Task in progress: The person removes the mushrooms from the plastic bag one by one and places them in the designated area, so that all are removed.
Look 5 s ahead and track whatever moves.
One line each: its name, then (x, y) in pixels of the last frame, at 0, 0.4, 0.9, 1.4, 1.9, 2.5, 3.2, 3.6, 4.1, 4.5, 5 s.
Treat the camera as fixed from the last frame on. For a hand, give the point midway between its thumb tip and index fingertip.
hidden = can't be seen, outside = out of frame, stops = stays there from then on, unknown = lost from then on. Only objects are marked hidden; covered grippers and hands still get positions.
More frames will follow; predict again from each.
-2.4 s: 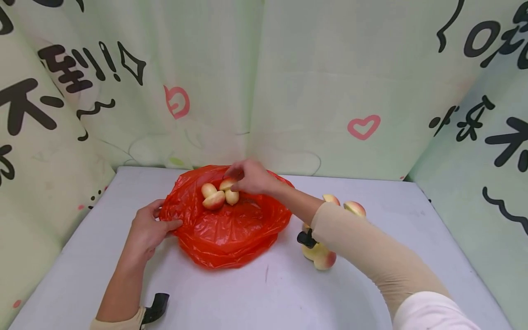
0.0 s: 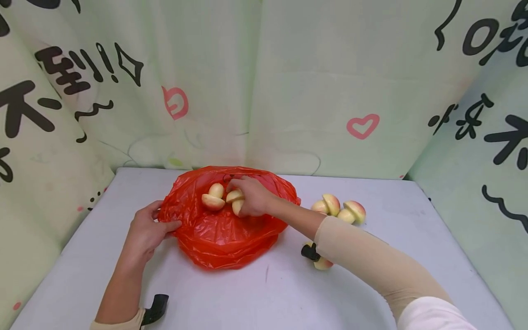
cream toy mushroom with red-tinged cap: (237, 201) (243, 202) (251, 200) (265, 201) (276, 203) (289, 209) (313, 219) (324, 228) (340, 239) (358, 240) (373, 236)
right hand: (240, 202) (246, 203) (254, 201) (267, 201) (278, 204) (292, 211) (315, 219) (329, 227) (343, 239) (359, 239) (373, 234)

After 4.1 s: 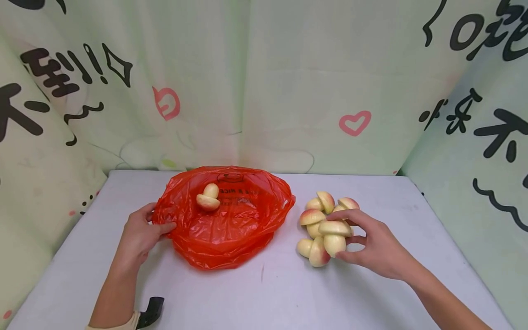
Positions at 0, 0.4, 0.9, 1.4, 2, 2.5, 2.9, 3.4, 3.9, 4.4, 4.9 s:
cream toy mushroom with red-tinged cap: (335, 236) (353, 236) (368, 233) (369, 234) (366, 233) (365, 235) (365, 236) (363, 235) (365, 235) (362, 238) (362, 238)
right hand: (337, 235) (354, 236) (367, 230) (369, 231) (366, 231) (366, 230) (366, 231) (363, 229) (365, 226) (362, 217) (346, 209)

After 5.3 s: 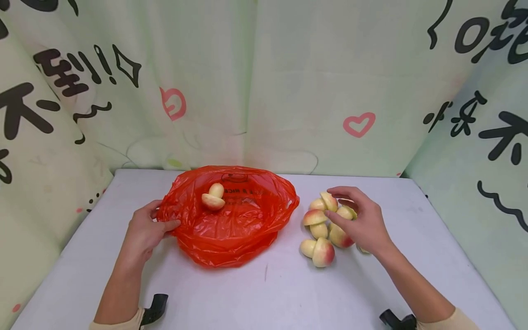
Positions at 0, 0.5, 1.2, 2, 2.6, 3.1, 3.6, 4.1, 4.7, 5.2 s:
right hand: (333, 201) (303, 194) (262, 189) (232, 183) (218, 187) (215, 192) (217, 198) (219, 196) (219, 198) (227, 200)

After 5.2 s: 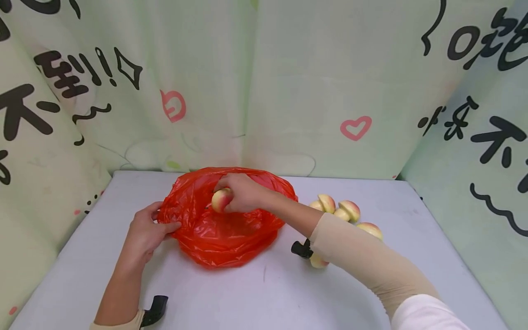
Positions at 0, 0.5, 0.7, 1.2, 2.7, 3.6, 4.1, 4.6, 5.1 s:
cream toy mushroom with red-tinged cap: (222, 200) (235, 203) (240, 205) (257, 212) (322, 260) (350, 260) stops
right hand: (226, 201) (239, 203) (244, 205) (262, 212) (324, 259) (352, 259) (350, 264) (350, 264) (346, 263)

